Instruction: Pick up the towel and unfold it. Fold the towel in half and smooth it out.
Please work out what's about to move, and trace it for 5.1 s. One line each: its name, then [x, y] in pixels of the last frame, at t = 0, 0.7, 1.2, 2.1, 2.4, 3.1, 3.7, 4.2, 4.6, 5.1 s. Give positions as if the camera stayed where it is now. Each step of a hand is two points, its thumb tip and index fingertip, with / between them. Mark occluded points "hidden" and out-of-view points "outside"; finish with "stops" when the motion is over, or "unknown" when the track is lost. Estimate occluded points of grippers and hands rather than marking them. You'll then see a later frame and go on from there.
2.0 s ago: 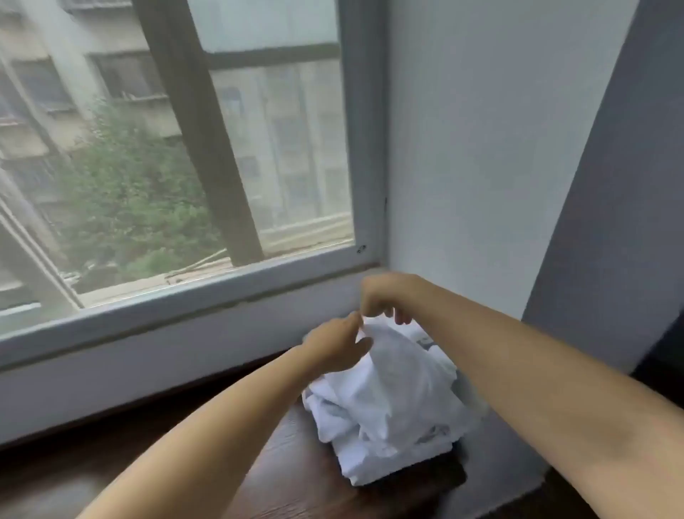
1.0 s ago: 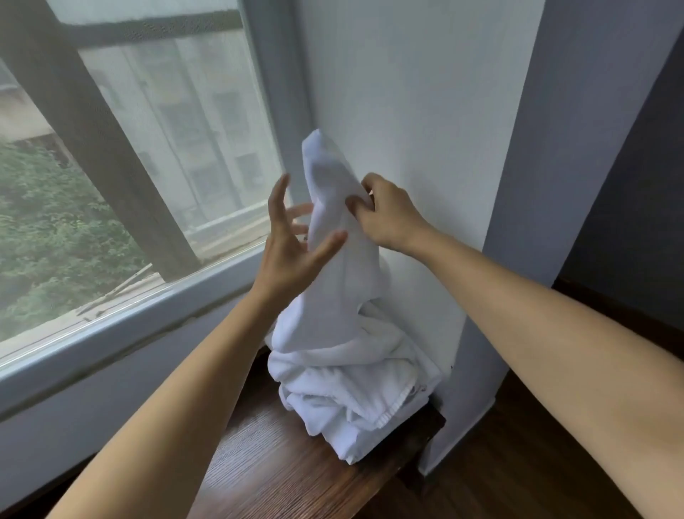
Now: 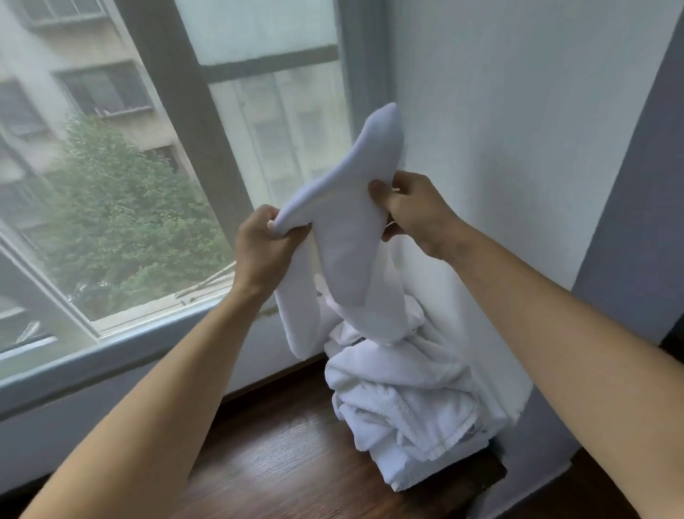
white hand towel: [344, 235] [20, 363] outside [80, 321] [25, 342] [89, 341] outside [81, 484] [150, 502] outside
left hand: [303, 224]/[284, 232] outside outside [59, 313]/[40, 306] [85, 319]/[83, 283] outside outside outside [50, 412]/[45, 422] outside
right hand: [377, 184]/[366, 194] [19, 255]/outside outside outside outside outside/[58, 183] outside [143, 272]/[135, 283] [212, 354]/[205, 357] [238, 456]/[242, 469]

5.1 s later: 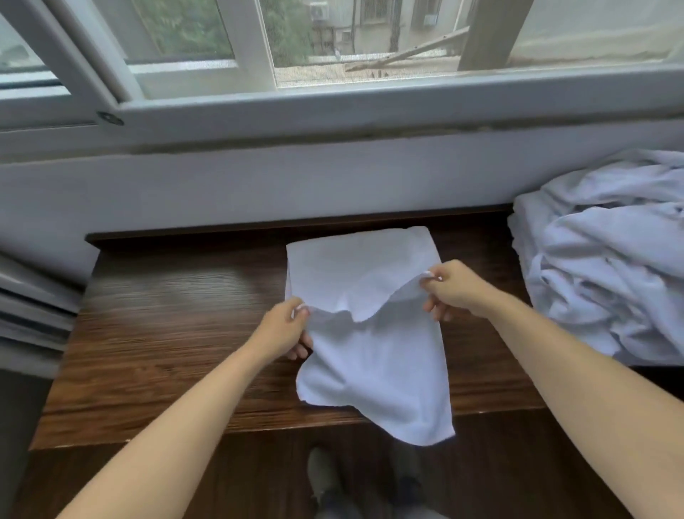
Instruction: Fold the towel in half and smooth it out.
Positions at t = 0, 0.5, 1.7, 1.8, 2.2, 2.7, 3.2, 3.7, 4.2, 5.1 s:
white hand towel: [372, 326] [372, 339] [366, 325] [366, 322] [364, 315] [367, 315] [363, 318] [374, 322] [381, 330] [388, 295]
left hand: [306, 309]/[310, 318] [312, 342]/[314, 348] [296, 376]/[268, 356] [298, 378]/[278, 378] [291, 323]/[290, 328] [286, 322]/[284, 316] [286, 316]/[279, 315] [347, 323]/[355, 319] [346, 317]/[352, 318] [424, 317]/[432, 306]
right hand: [424, 278]/[425, 291] [409, 333]/[420, 339] [406, 348]/[409, 317] [354, 351]/[355, 326] [299, 313]/[302, 320] [303, 326]/[303, 332] [432, 338]/[441, 330] [436, 365]/[436, 375] [404, 422]/[396, 420] [430, 318]/[422, 311]

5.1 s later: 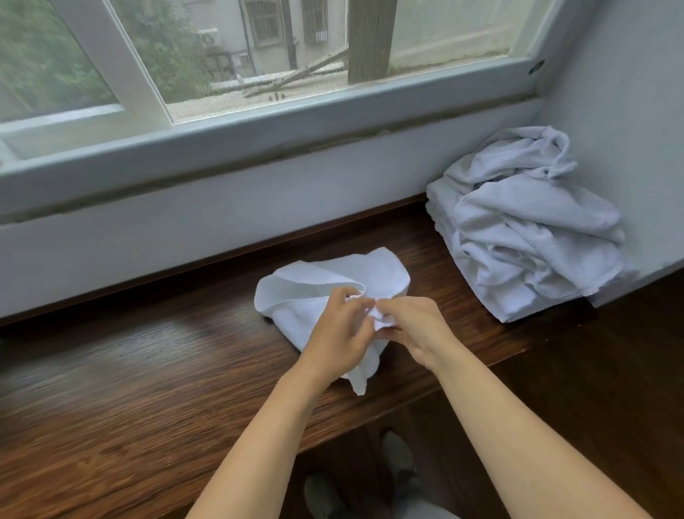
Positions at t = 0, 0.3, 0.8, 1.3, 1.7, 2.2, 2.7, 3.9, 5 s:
white hand towel: [333, 303] [332, 302] [333, 304] [332, 307] [333, 300] [301, 206] [288, 209] [302, 265] [311, 295]
left hand: [371, 314]/[376, 302] [353, 294]/[356, 302] [346, 297]/[347, 302] [342, 307]/[343, 313] [279, 277]/[289, 265] [147, 225]/[140, 201] [60, 159]/[67, 164] [206, 327]/[210, 329] [228, 287]/[230, 293]
right hand: [376, 313]/[368, 309] [360, 322]/[353, 304] [362, 300]/[355, 294] [356, 303]/[350, 288] [375, 253]/[377, 249] [418, 43]/[414, 47] [411, 36]/[408, 43] [397, 253]/[389, 255] [358, 242]/[363, 258]

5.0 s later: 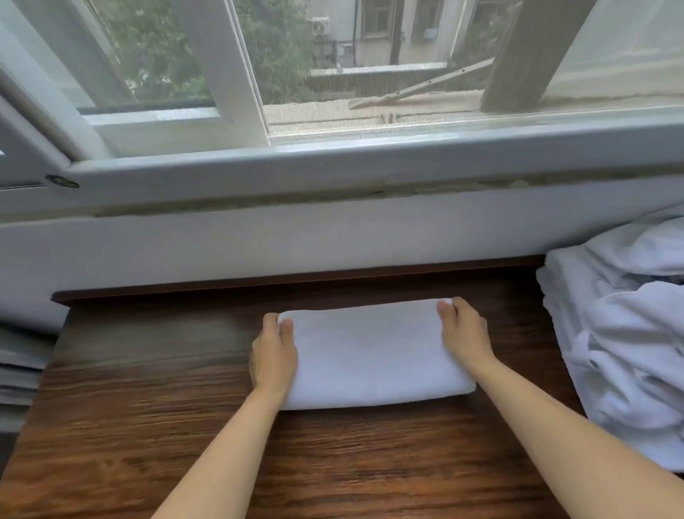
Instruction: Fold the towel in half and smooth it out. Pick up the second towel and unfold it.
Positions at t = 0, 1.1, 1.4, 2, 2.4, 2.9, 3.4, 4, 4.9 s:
white hand towel: [372, 354] [367, 355] [363, 362] [363, 364] [179, 357] [103, 351] [103, 354] [96, 398] [96, 398]
left hand: [284, 320]/[284, 326] [351, 345]/[326, 307] [331, 349]/[307, 312] [301, 330]/[278, 335] [139, 320]/[120, 314] [74, 319]/[58, 321] [128, 326]/[90, 302] [383, 286]/[382, 303] outside
right hand: [443, 303]/[444, 323] [388, 340]/[396, 303] [400, 345]/[406, 307] [414, 320]/[442, 328] [273, 314]/[292, 311] [209, 307]/[235, 306] [176, 341]/[206, 309] [397, 329]/[398, 309] outside

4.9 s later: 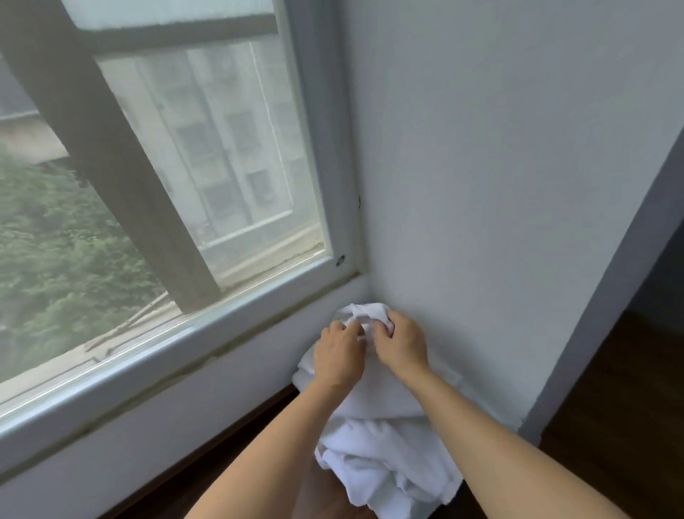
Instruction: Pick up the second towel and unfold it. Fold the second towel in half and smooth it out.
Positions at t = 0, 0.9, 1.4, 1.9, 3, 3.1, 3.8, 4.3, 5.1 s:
white hand towel: [366, 337] [15, 390] outside outside outside outside outside outside outside
left hand: [359, 338]/[358, 331] outside outside unknown
right hand: [379, 325]/[381, 335] outside outside unknown

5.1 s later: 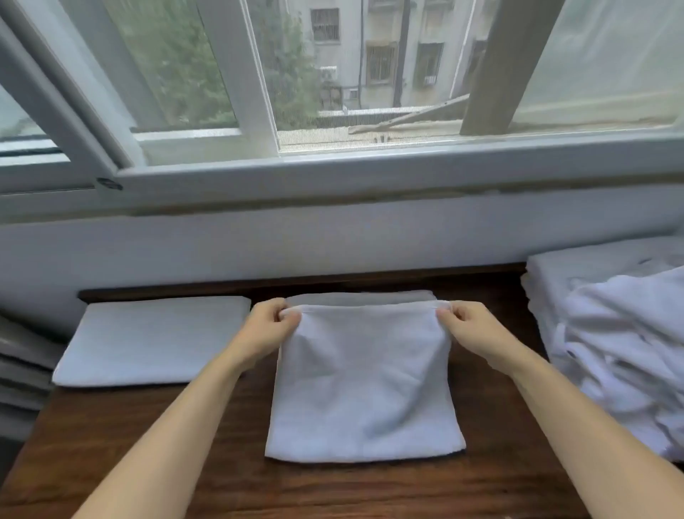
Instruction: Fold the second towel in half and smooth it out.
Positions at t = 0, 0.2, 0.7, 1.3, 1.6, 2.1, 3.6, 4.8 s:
white hand towel: [366, 380] [365, 378] [367, 405] [365, 393] [366, 393] [364, 390] [363, 385] [357, 256]
left hand: [296, 316]/[291, 329] [300, 321]/[296, 339] [297, 363]/[298, 376] [298, 321]/[296, 324] [296, 324]/[291, 320] [299, 332]/[304, 329] [286, 319]/[288, 318] [213, 184]/[219, 193]
right hand: [434, 305]/[436, 328] [423, 308]/[428, 328] [423, 346]/[434, 369] [419, 299]/[422, 305] [412, 296]/[415, 298] [402, 307]/[405, 306] [411, 295]/[409, 291] [483, 163]/[481, 165]

